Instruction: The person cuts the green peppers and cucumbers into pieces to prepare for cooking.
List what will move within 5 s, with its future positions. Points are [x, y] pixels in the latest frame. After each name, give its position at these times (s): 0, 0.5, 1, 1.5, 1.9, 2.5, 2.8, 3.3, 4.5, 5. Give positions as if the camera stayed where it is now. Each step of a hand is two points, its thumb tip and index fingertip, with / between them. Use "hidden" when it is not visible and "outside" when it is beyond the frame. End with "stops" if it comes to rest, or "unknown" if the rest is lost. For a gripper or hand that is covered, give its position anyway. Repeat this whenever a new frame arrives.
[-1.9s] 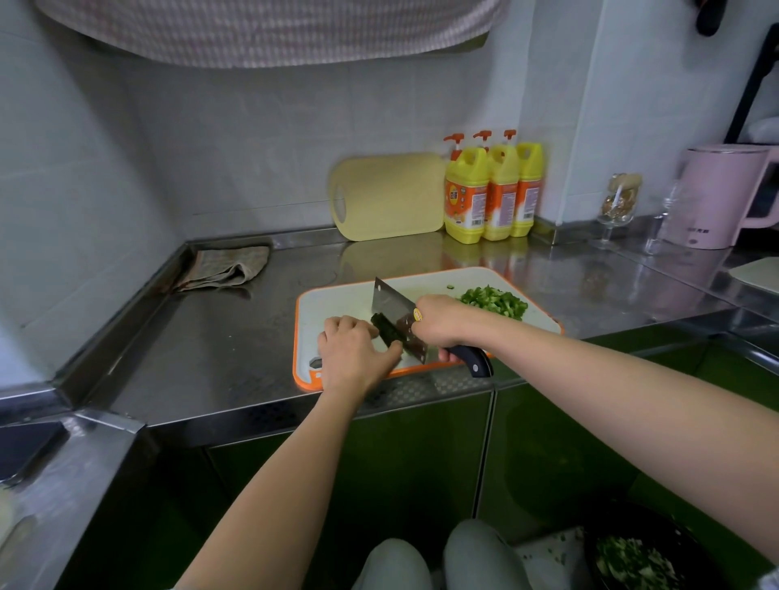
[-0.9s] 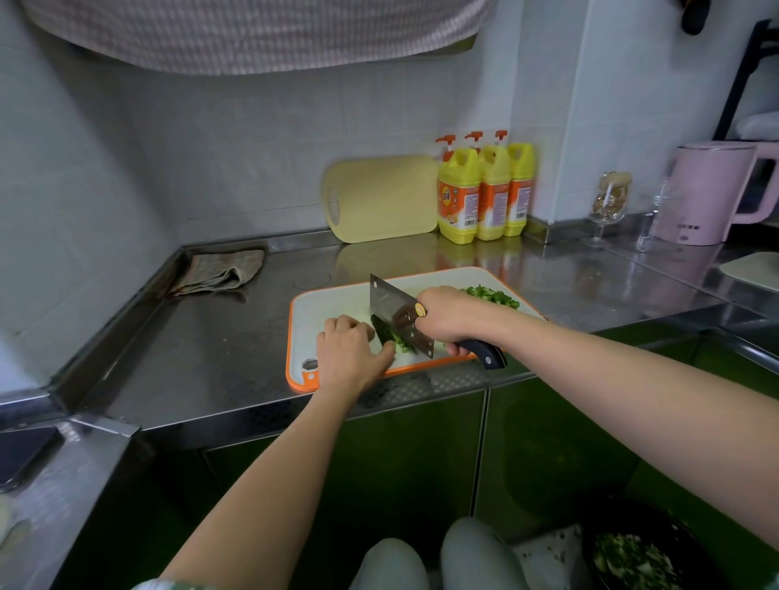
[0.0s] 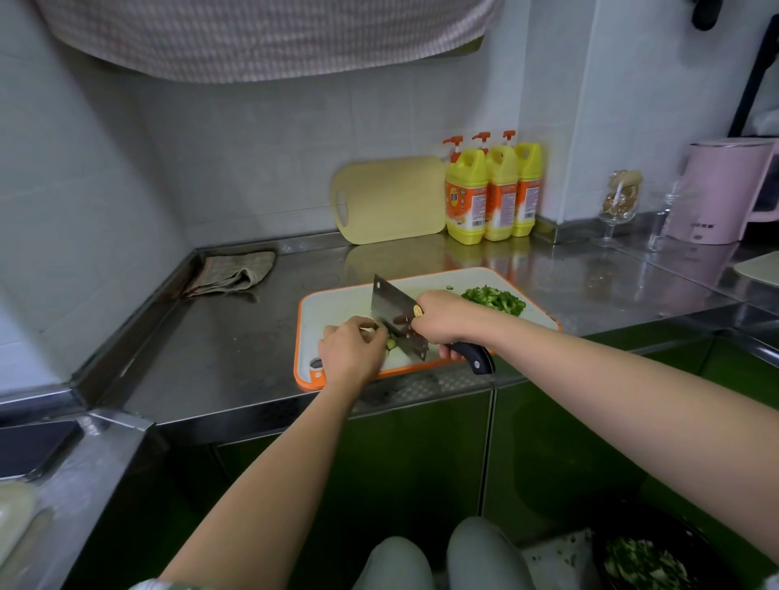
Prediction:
cleaver with black handle: [400, 315] [395, 316] [386, 311] [386, 309] [389, 307] [387, 313] [383, 311] [382, 296] [428, 273] [428, 272]
green pepper strips: [388, 339] [380, 333] [383, 332] [384, 334] [377, 332] [377, 333] [377, 333] [378, 333] [395, 333] [396, 315]
left hand: [382, 324]/[373, 323] [375, 322]/[377, 341] [379, 323]/[376, 339] [380, 324]/[375, 339] [373, 335]/[372, 325] [371, 334]/[374, 330] [371, 332]/[376, 330] [373, 336]/[376, 329] [392, 331]/[410, 320] [387, 311]/[394, 308]
right hand: [423, 320]/[426, 325] [414, 322]/[418, 325] [408, 329]/[408, 335] [407, 323]/[403, 327] [410, 320]/[406, 318] [410, 321]/[408, 324] [405, 325]/[406, 329] [400, 316]/[399, 319] [444, 288]/[439, 291] [444, 288]/[440, 291]

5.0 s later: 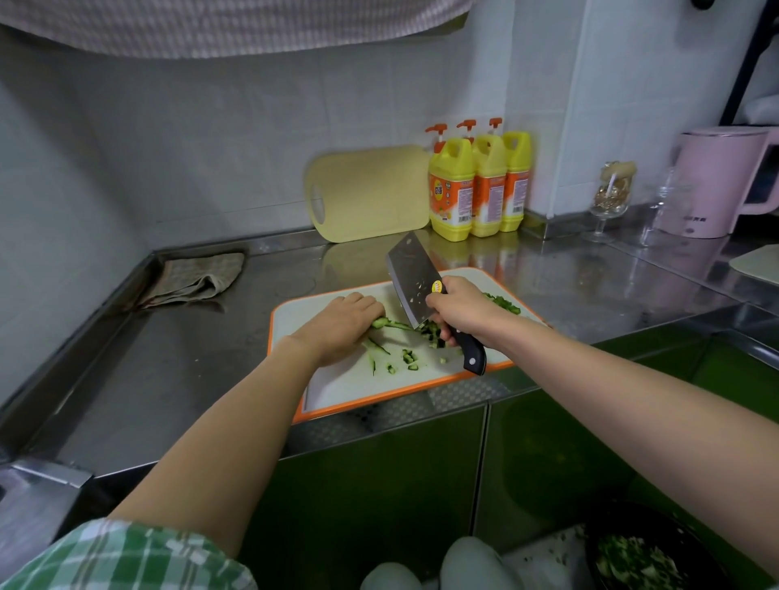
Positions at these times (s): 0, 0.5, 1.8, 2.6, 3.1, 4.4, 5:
cleaver with black handle: [415, 281] [415, 280] [415, 288] [395, 337] [432, 308] [403, 300] [406, 306]
green pepper strips: [380, 327] [375, 338] [367, 335] [355, 318] [369, 327] [370, 335] [364, 343]
left hand: [370, 324]/[378, 319] [370, 338]/[372, 324] [364, 340]/[357, 347] [358, 320]/[344, 327] [366, 336]/[357, 333] [374, 341]/[356, 333] [374, 343]/[367, 321]
right hand: [434, 298]/[429, 302] [432, 298]/[427, 303] [433, 308]/[428, 312] [413, 351]/[409, 357] [453, 323]/[449, 331] [423, 315]/[420, 323] [428, 318]/[427, 322]

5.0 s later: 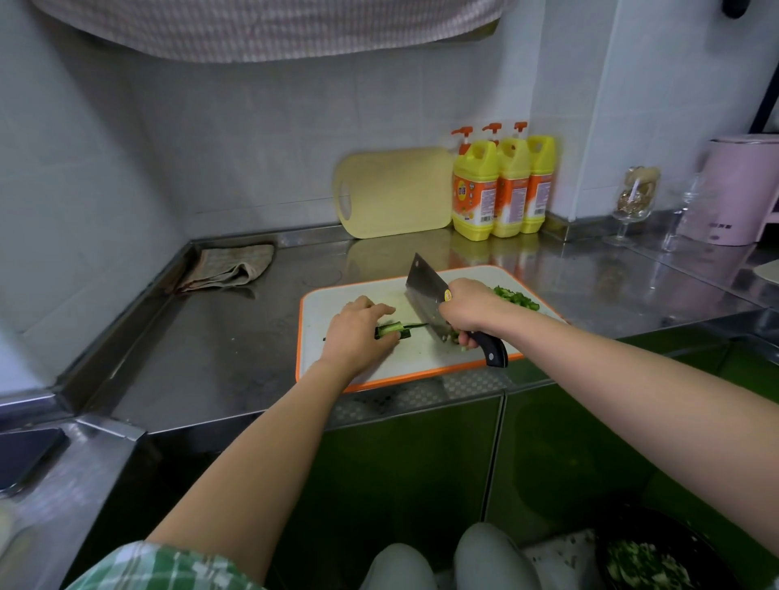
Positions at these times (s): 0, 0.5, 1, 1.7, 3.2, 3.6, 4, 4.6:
cleaver with black handle: [430, 296] [428, 282] [418, 292] [415, 288] [404, 307] [403, 299] [406, 304] [407, 292]
left hand: [398, 330]/[392, 309] [397, 330]/[391, 322] [397, 329]/[391, 319] [397, 330]/[390, 318] [393, 329]/[393, 322] [393, 329]/[391, 322] [404, 329]/[400, 323] [401, 338]/[389, 314]
right hand: [451, 308]/[449, 312] [448, 302]/[445, 302] [441, 309]/[439, 308] [436, 305]/[433, 304] [429, 319]/[431, 328] [424, 319]/[424, 323] [434, 316]/[434, 324] [427, 308]/[427, 309]

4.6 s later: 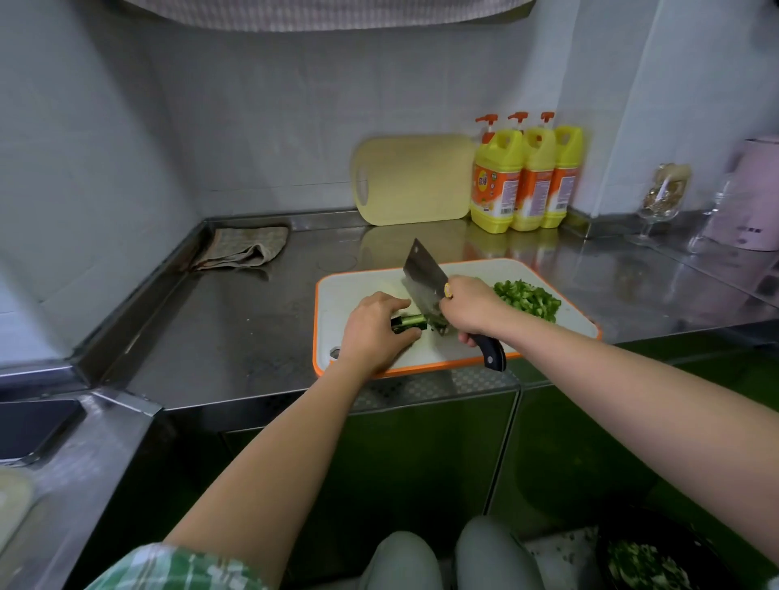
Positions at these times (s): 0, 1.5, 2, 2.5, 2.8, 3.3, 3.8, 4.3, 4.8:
cleaver with black handle: [428, 281] [425, 297] [426, 295] [427, 279] [422, 294] [420, 285] [422, 291] [421, 297] [421, 285]
left hand: [420, 328]/[407, 303] [419, 322]/[409, 313] [420, 322]/[411, 313] [419, 322]/[411, 311] [419, 321]/[413, 311] [420, 322]/[411, 312] [421, 324]/[405, 308] [403, 328]/[397, 322] [403, 326]/[399, 320]
right hand: [448, 298]/[447, 300] [452, 321]/[452, 326] [454, 307]/[455, 314] [449, 299]/[446, 301] [450, 310]/[450, 317] [447, 305]/[444, 309] [443, 314]/[445, 317] [447, 312]/[447, 319] [449, 302]/[446, 306]

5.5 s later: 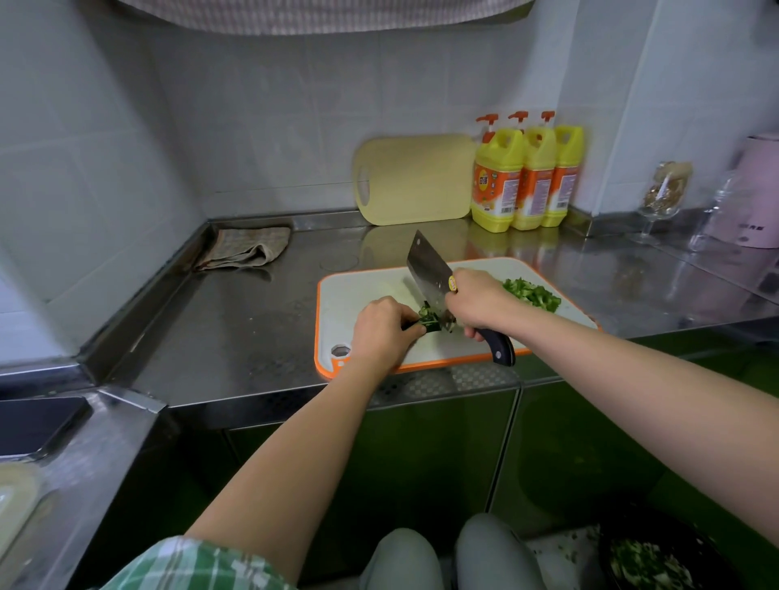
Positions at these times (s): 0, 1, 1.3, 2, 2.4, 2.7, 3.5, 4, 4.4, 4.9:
cleaver with black handle: [433, 275] [432, 292] [428, 297] [424, 296] [427, 284] [423, 295] [417, 296] [426, 282] [413, 289] [405, 293]
left hand: [422, 321]/[419, 318] [421, 321]/[416, 315] [422, 323]/[417, 317] [418, 324]/[416, 319] [421, 326]/[412, 312] [415, 326]/[413, 323] [414, 326]/[411, 324] [414, 324]/[409, 317] [409, 323]/[404, 321] [407, 323]/[406, 321]
right hand: [455, 293]/[452, 295] [463, 304]/[463, 312] [454, 315]/[455, 319] [452, 315]/[453, 323] [449, 304]/[448, 306] [454, 308]/[454, 314] [444, 313]/[444, 317] [449, 302]/[445, 300] [442, 307]/[438, 306] [430, 311]/[430, 312]

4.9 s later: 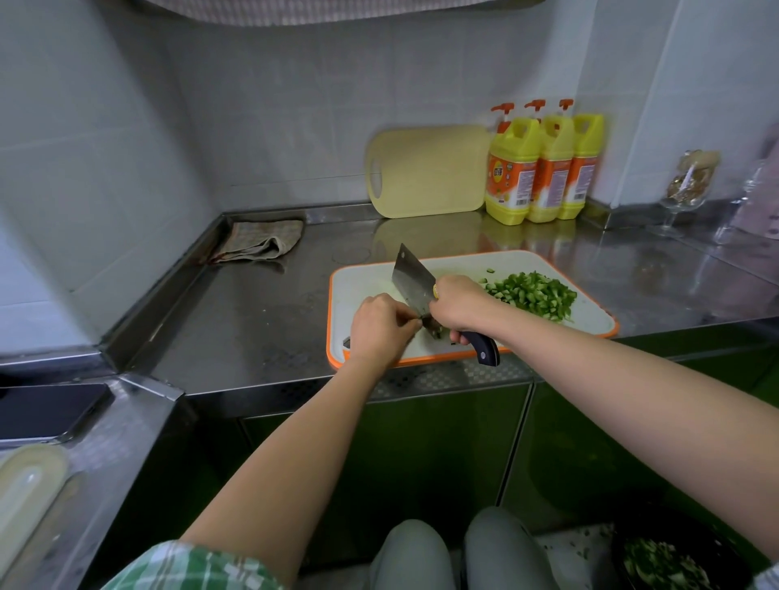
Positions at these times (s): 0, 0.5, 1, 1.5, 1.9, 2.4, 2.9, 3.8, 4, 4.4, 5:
cleaver with black handle: [416, 286] [418, 288] [422, 269] [415, 278] [409, 291] [406, 284] [407, 276] [397, 305] [439, 294] [463, 273] [468, 265]
green pepper strips: [422, 321] [419, 323] [414, 323] [413, 322] [411, 327] [404, 326] [400, 325] hidden hidden hidden hidden
left hand: [418, 316]/[417, 314] [406, 320]/[408, 324] [400, 322]/[401, 321] [398, 325]/[402, 323] [391, 324]/[396, 331] [385, 324]/[389, 331] [389, 321]/[392, 317] [366, 316]/[383, 327] [368, 312]/[390, 325] [417, 297]/[416, 306] [427, 288]/[423, 304]
right hand: [441, 304]/[441, 305] [447, 306]/[446, 310] [446, 288]/[443, 288] [439, 300]/[436, 300] [437, 308]/[436, 311] [434, 299]/[433, 301] [428, 296]/[427, 293] [424, 313]/[422, 315] [461, 307]/[455, 308] [487, 291]/[478, 294] [480, 280]/[480, 295]

